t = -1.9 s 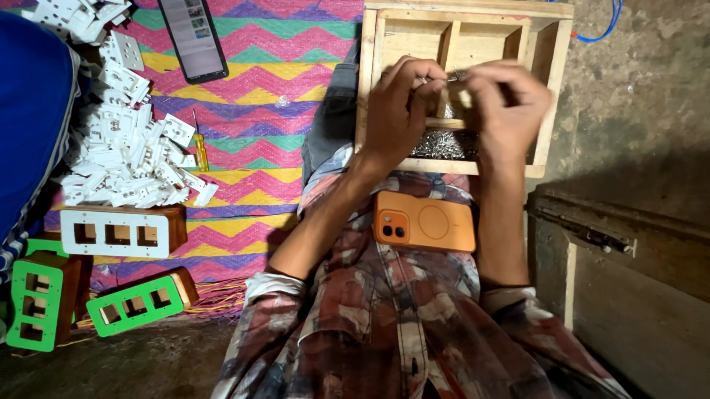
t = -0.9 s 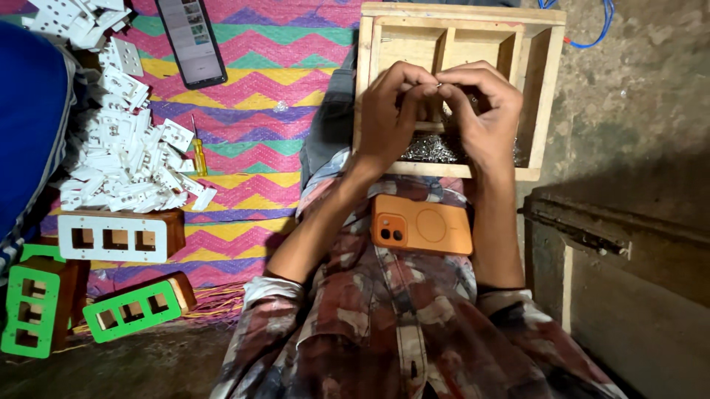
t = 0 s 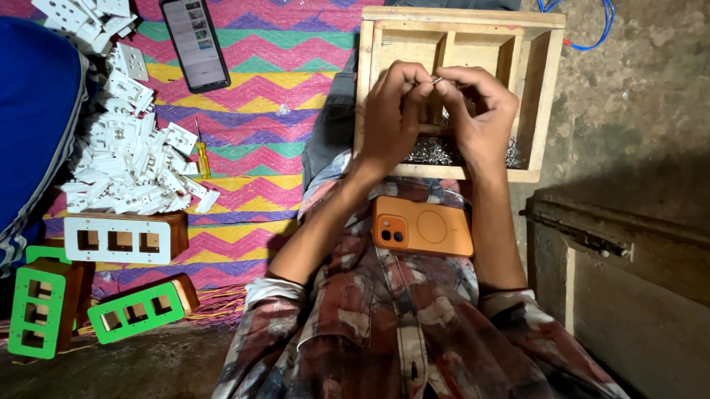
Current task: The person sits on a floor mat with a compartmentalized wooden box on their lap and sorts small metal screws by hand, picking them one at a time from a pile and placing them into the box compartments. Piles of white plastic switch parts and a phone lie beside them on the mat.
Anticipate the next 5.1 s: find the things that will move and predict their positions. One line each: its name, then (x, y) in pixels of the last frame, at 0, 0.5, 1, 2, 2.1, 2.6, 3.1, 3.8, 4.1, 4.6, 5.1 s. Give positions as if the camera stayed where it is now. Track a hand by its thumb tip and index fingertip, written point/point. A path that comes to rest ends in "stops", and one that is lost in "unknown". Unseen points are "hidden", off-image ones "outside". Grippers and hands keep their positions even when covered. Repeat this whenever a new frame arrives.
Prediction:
left hand: (426, 82)/(425, 84) (426, 81)/(425, 84) (424, 80)/(424, 82) (422, 83)/(425, 85) (421, 85)/(424, 87) (422, 84)/(424, 87) (426, 85)/(427, 87) (412, 77)/(418, 105) (419, 77)/(407, 113) (420, 75)/(404, 112) (415, 78)/(402, 114)
right hand: (438, 84)/(441, 71) (443, 82)/(442, 69) (440, 86)/(445, 67) (450, 75)/(451, 62) (448, 84)/(449, 68) (440, 88)/(442, 71) (438, 90)/(440, 82) (436, 101)/(434, 93) (494, 71)/(498, 66) (536, 77)/(532, 64) (521, 93)/(500, 92)

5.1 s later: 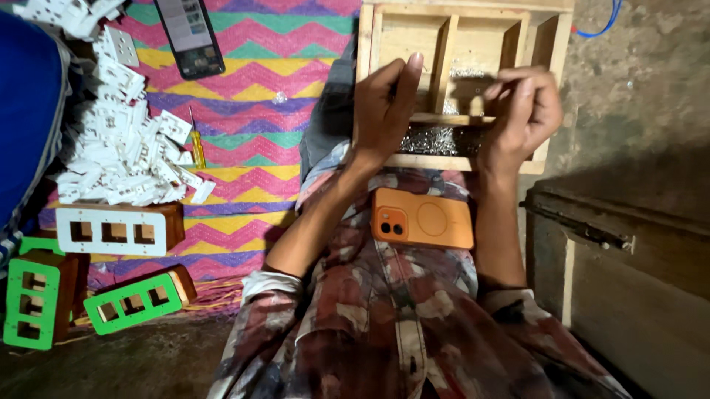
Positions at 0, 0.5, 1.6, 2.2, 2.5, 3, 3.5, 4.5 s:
small metal screw: hidden hidden (451, 107) (456, 71) (456, 77) (443, 76) (441, 69) (445, 69)
left hand: (417, 61)/(403, 100) (412, 57)/(399, 91) (442, 74)/(434, 75) (448, 82)/(446, 66) (446, 83)/(450, 70) (435, 80)/(433, 83) (434, 73)/(437, 70) (436, 73)/(437, 69)
right hand: (528, 77)/(506, 76) (413, 176)/(424, 156) (472, 112)/(468, 99) (453, 72)/(462, 68) (451, 82)/(466, 82) (444, 79)/(451, 73) (440, 72)/(439, 60) (450, 67)/(439, 56)

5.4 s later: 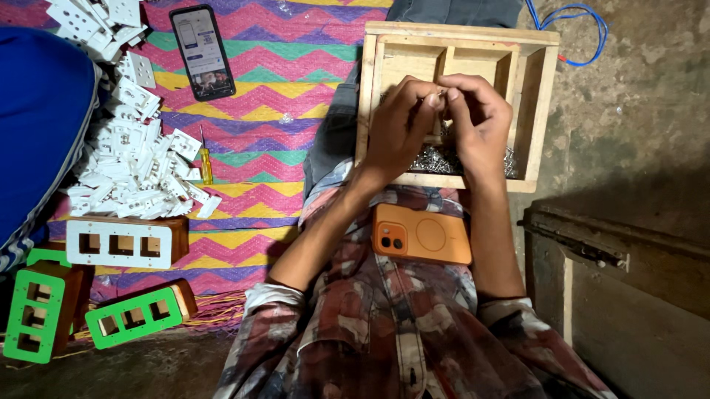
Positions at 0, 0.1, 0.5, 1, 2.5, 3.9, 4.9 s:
left hand: (434, 99)/(438, 96) (434, 98)/(439, 96) (434, 99)/(437, 97) (428, 97)/(426, 114) (420, 92)/(406, 122) (420, 89)/(404, 116) (436, 100)/(430, 82)
right hand: (450, 90)/(443, 81) (451, 91)/(444, 81) (452, 90)/(446, 80) (439, 104)/(438, 100) (496, 156)/(518, 125) (408, 177)/(417, 169) (440, 94)/(441, 83)

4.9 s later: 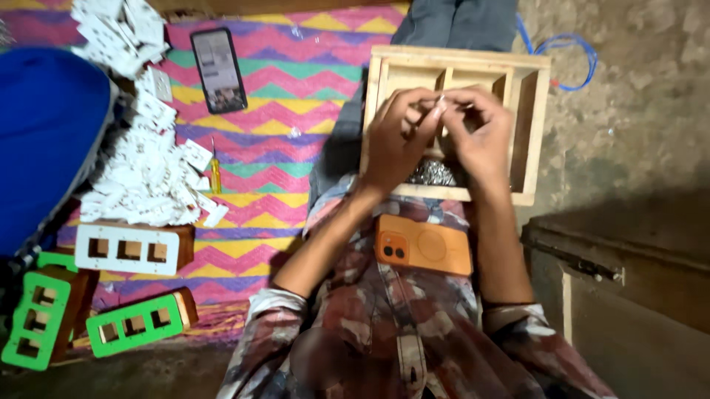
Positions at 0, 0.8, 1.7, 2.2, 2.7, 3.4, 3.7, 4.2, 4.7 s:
small metal screw: (442, 99) (439, 109) (434, 117) stops
left hand: (437, 111)/(432, 95) (434, 114)/(437, 101) (430, 117)/(427, 115) (427, 118)/(424, 117) stops
right hand: (442, 107)/(442, 97) (443, 110)/(436, 115) (438, 120)/(438, 120) (453, 116)/(452, 104) (445, 122)/(447, 104) (448, 116)/(447, 116) (437, 119)/(442, 112) (448, 117)/(447, 113) (447, 117)/(447, 108)

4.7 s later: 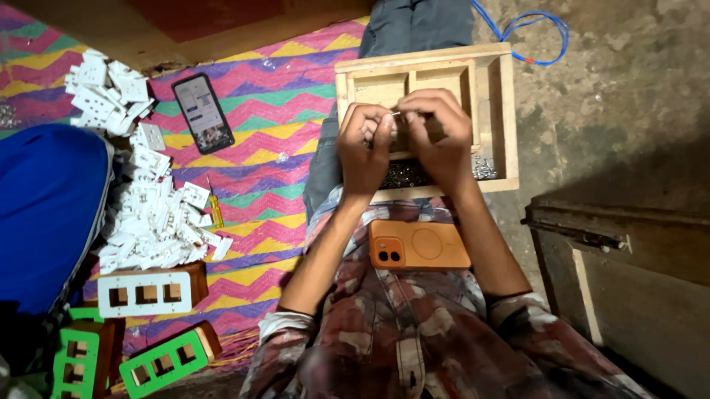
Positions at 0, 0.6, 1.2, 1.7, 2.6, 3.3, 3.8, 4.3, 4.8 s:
left hand: (389, 117)/(387, 118) (387, 113)/(385, 116) (387, 111)/(381, 133) (385, 111)/(379, 132) (363, 105)/(368, 130) (364, 106)/(367, 128) (363, 105)/(365, 127) (390, 114)/(388, 118) (396, 111)/(396, 110)
right hand: (408, 113)/(404, 104) (396, 118)/(397, 109) (445, 95)/(447, 90) (476, 93)/(470, 92) (415, 175)/(417, 169) (415, 184)/(413, 179) (413, 180)/(416, 168) (415, 134)/(415, 129) (420, 138)/(426, 122)

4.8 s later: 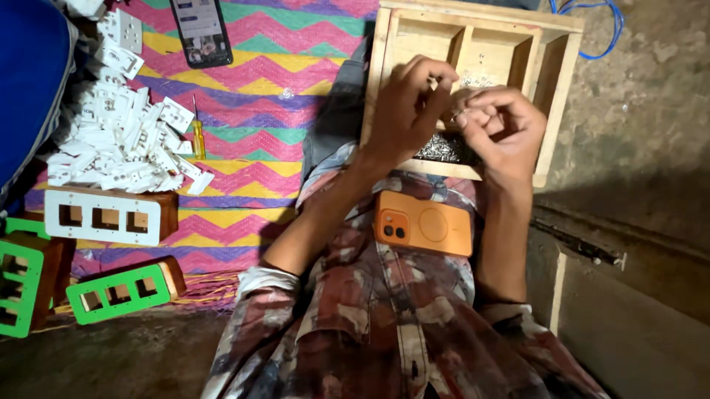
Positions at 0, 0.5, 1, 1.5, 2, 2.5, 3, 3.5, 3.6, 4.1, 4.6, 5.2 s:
small metal screw: (455, 117) (447, 142) (446, 146) (469, 86) (466, 82) (464, 86) (460, 91) (456, 94) (456, 93) (453, 91) (454, 96) (454, 89)
left hand: (451, 82)/(451, 81) (440, 73)/(439, 74) (440, 72)/(438, 76) (461, 90)/(455, 82) (462, 89)/(458, 77) (456, 86)/(453, 80) (453, 86)/(449, 86) (445, 89)/(444, 86) (444, 87)/(443, 84) (439, 89)/(441, 86) (442, 88)/(440, 87) (446, 86)/(440, 86)
right hand: (464, 119)/(477, 103) (455, 145)/(454, 128) (450, 149)/(451, 127) (477, 90)/(486, 77) (473, 84)/(483, 73) (466, 85)/(468, 78) (458, 92)/(463, 82) (450, 99)/(465, 94) (450, 102)/(468, 95) (445, 100)/(467, 104) (446, 102)/(459, 96) (460, 91)/(464, 84)

